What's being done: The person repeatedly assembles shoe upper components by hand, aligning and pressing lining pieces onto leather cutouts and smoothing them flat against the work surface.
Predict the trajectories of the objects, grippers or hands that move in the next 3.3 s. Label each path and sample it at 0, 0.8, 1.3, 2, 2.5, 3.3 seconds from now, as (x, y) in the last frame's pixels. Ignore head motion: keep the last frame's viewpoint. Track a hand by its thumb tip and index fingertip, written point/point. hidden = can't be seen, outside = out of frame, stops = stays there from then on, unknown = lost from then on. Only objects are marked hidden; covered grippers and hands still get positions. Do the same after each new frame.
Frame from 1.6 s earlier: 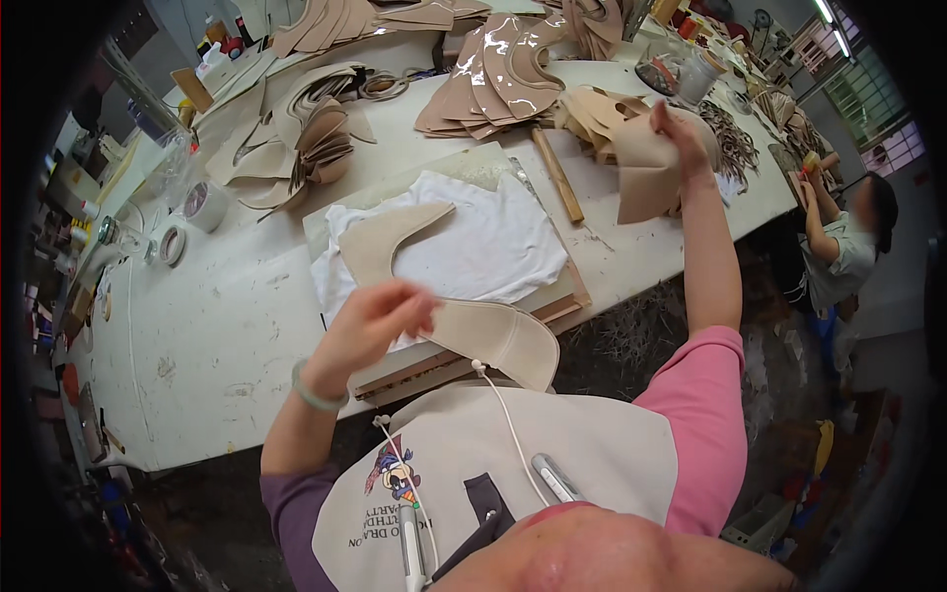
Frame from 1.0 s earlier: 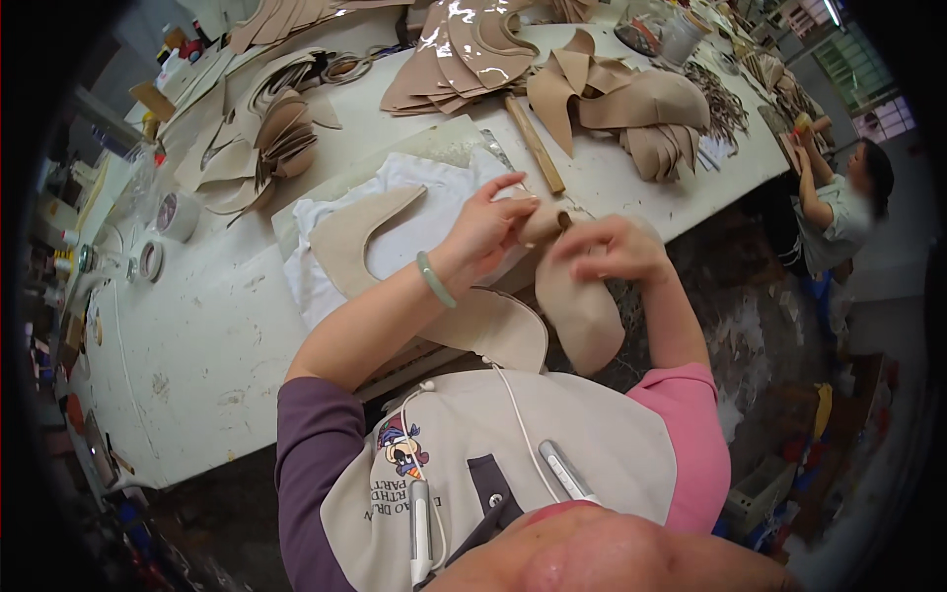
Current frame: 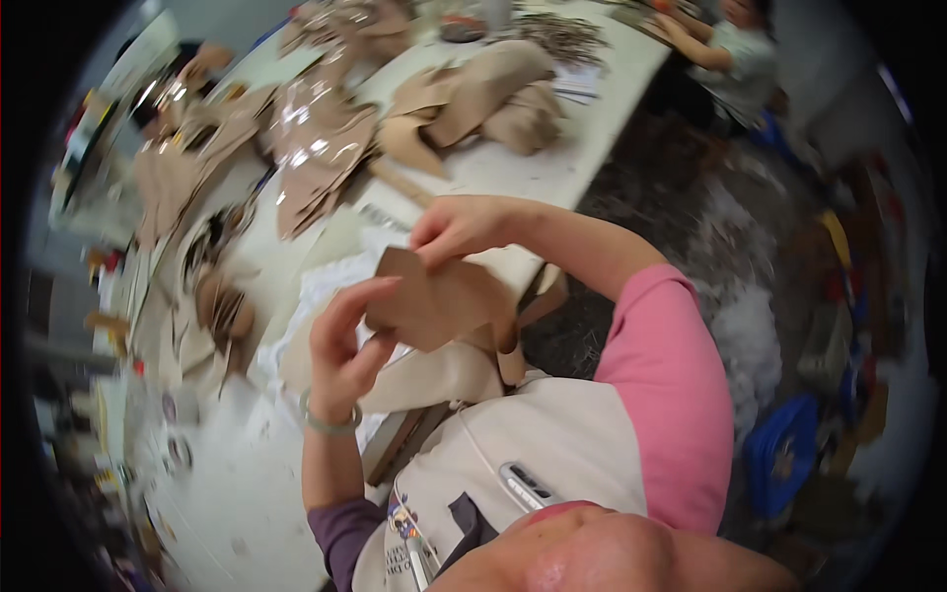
tan curved lining piece: (451, 300) (365, 326) (328, 242) (447, 303) (353, 371) (347, 381)
left hand: (386, 338)/(382, 290) (330, 333)/(281, 286) (302, 268)/(288, 242) (442, 303)/(440, 270) (319, 374)/(342, 369) (332, 392)/(355, 407)
right hand: (411, 261)/(417, 268) (339, 227)/(318, 259) (339, 168)/(322, 133) (432, 125)/(363, 158) (303, 326)/(310, 312) (304, 357)/(314, 335)

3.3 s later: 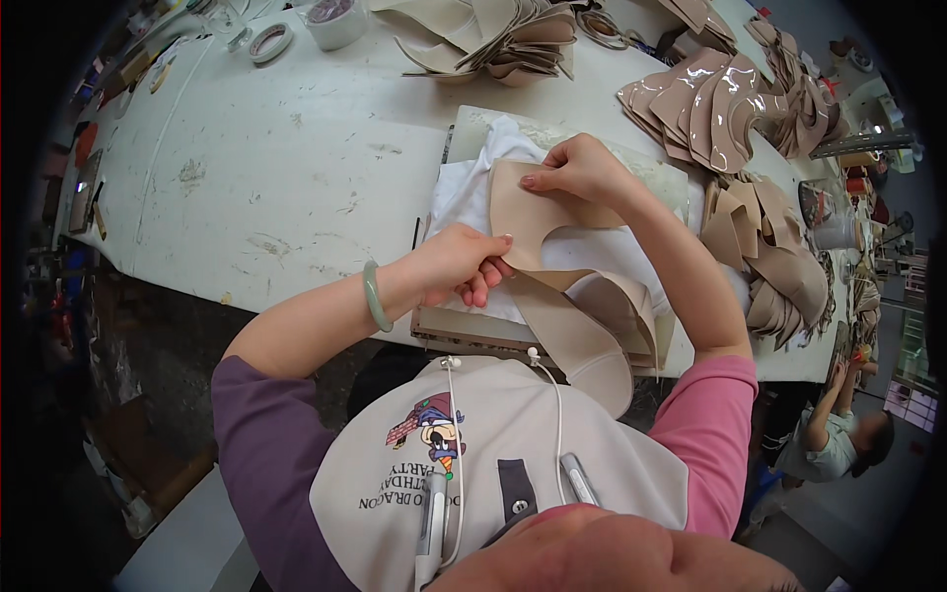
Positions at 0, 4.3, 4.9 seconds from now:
tan curved lining piece: (525, 252) (553, 280) (554, 280)
left hand: (507, 239)/(503, 275) (525, 372)/(580, 321) (533, 366)/(584, 334)
right hand: (526, 185)/(549, 184) (614, 346)/(638, 345) (613, 347)/(647, 325)

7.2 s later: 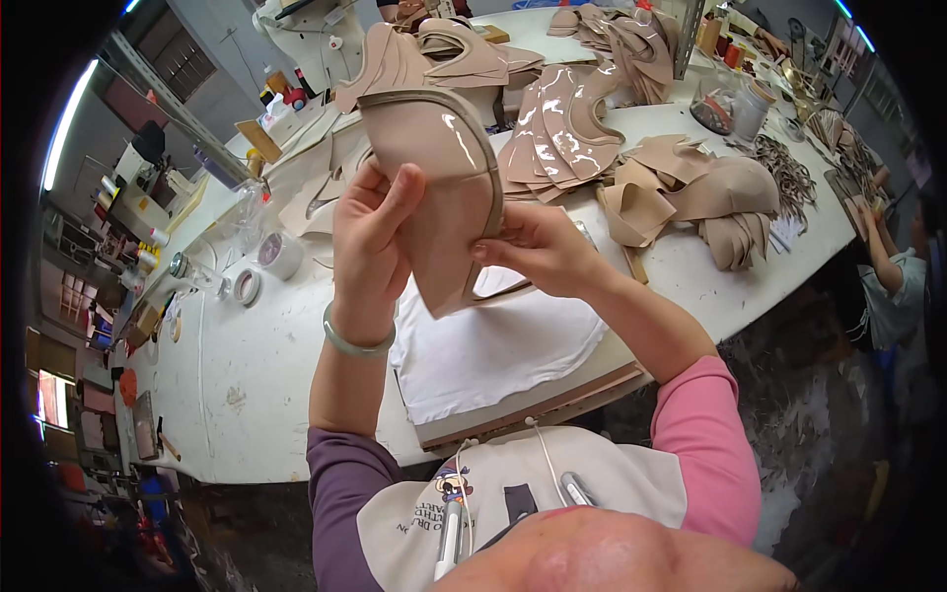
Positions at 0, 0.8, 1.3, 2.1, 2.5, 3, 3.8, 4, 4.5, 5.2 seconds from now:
glossy beige shoe upper with cream backing: (442, 200) (559, 121) (566, 116) stops
glossy beige shoe upper with cream backing: hidden (351, 189) (345, 177) (481, 332) (508, 381) (483, 391) (501, 430) stops
tan curved lining piece: hidden hidden hidden hidden (635, 208) (651, 188) (571, 268) (502, 311) (509, 303) (448, 389)
left hand: (401, 167)/(412, 149) (304, 235)/(307, 238) (382, 177)/(373, 201) (465, 326)/(418, 277) (464, 344)/(436, 314) (433, 326)/(407, 292) (543, 277)/(552, 245) (494, 312)/(512, 290) (568, 449)/(543, 313) (440, 354)/(408, 332)
right hand: (474, 256)/(455, 239) (565, 100)/(581, 103) (614, 139)/(613, 125) (567, 233)/(530, 279) (506, 377)/(500, 364) (632, 180)/(618, 171) (580, 163)/(569, 157) (619, 144)/(603, 130) (534, 269)/(553, 222) (473, 291)/(480, 286)

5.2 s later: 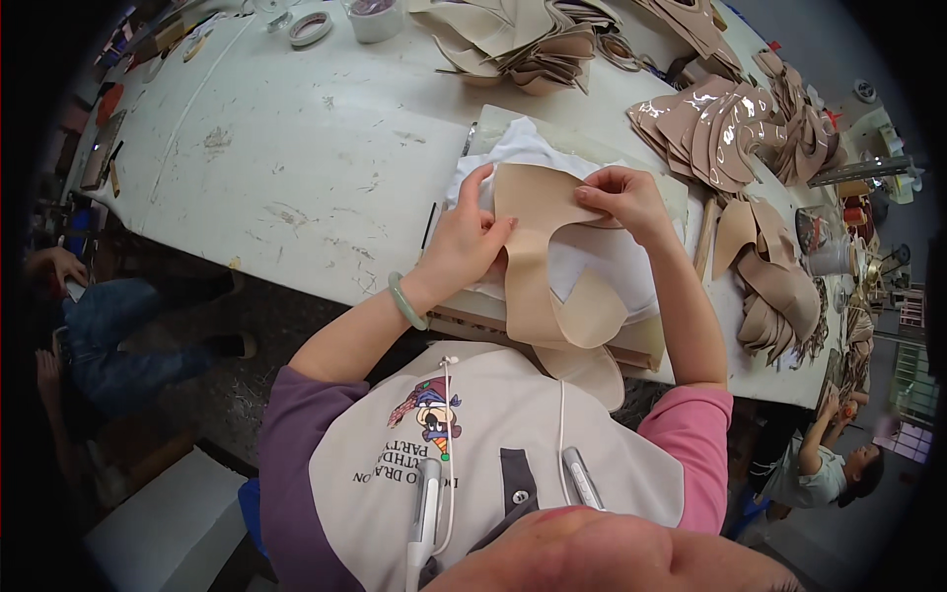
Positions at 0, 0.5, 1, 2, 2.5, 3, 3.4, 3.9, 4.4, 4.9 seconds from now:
glossy beige shoe upper with cream backing: (580, 370) (580, 370) (580, 370) (580, 370) (580, 370) (580, 370) (580, 370) (615, 322) (652, 264) (687, 201)
tan curved lining piece: (528, 274) (525, 259) (527, 257) (527, 279) (538, 286) (566, 263) (574, 266) (576, 270) (585, 261) (858, 307)
left hand: (513, 224)/(488, 178) (512, 214)/(483, 176) (510, 217)/(488, 176) (511, 236)/(536, 210) (513, 238)/(539, 208) (530, 240)/(557, 224) (518, 292)/(559, 260) (558, 320)/(579, 281) (597, 326)/(611, 309) (648, 238)/(667, 208)
right hand: (580, 190)/(583, 190) (573, 193)/(583, 200) (572, 197)/(580, 204) (565, 342)/(586, 335) (570, 335)/(586, 350) (611, 297)/(607, 296) (629, 312)/(632, 317) (618, 322)/(642, 303) (662, 313)/(676, 300) (666, 291)/(677, 242)

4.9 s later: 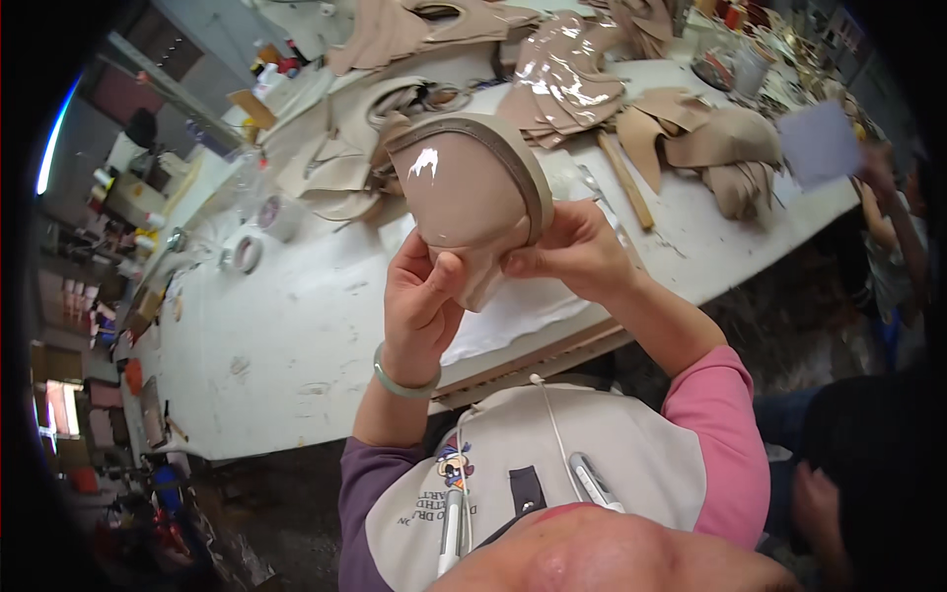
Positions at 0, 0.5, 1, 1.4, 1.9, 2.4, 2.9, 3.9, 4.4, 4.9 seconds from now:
glossy beige shoe upper with cream backing: (466, 200) (411, 204) (377, 201) (385, 216) (383, 211) (433, 155) (453, 159) (574, 56) (571, 66) (571, 66)
tan curved lining piece: (511, 141) (437, 138) (404, 138) (429, 134) (424, 135) (500, 75) (479, 95) hidden hidden hidden
glossy beige shoe upper with cream backing: hidden hidden hidden hidden hidden hidden hidden (361, 144) (342, 132) (347, 139)
left hand: (452, 254)/(465, 216) (399, 259)/(408, 214) (362, 204)/(353, 183) (378, 207)/(320, 167) (393, 191)/(311, 166) (362, 191)/(377, 136) (363, 151)/(407, 114) (351, 153)/(345, 164) (356, 143)/(366, 154) (377, 152)/(376, 157)
right hand: (517, 267)/(497, 228) (464, 273)/(436, 227) (458, 268)/(434, 195) (508, 261)/(528, 213) (523, 257)/(513, 214) (581, 189)/(539, 178) (504, 220)/(511, 202) (592, 42)/(605, 27) (697, 133)/(699, 124) (664, 126)/(673, 111)

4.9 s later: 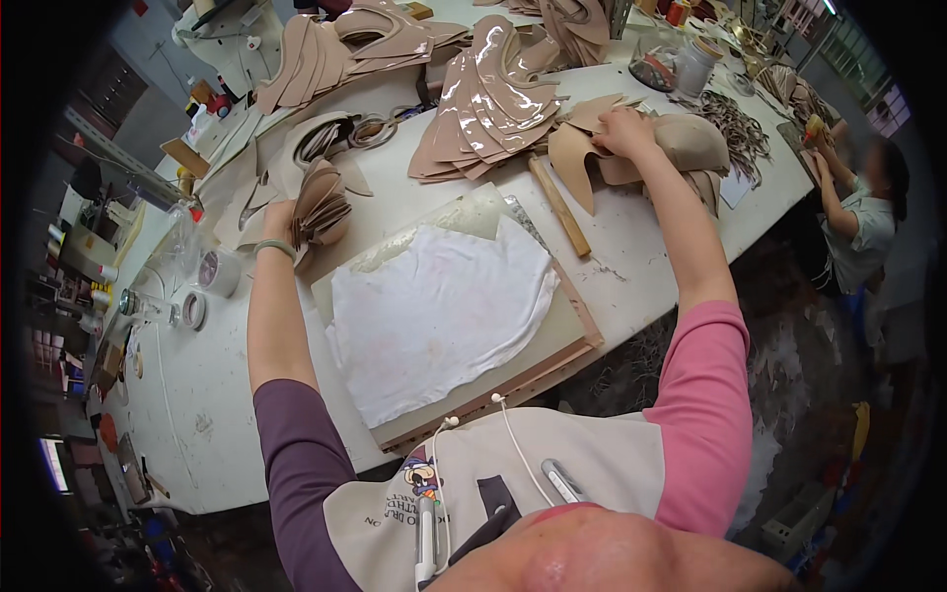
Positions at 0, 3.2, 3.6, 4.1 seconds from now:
glossy beige shoe upper with cream backing: (274, 185) (396, 400) stops
tan curved lining piece: (599, 130) (419, 337) (431, 343) (427, 342)
left hand: (304, 196)/(304, 200) (388, 319)/(384, 306) (393, 321)/(399, 295) (390, 324)/(386, 295)
right hand: (598, 138)/(609, 120) (408, 269)/(433, 267) (453, 267)/(471, 235) (465, 345)/(479, 319)

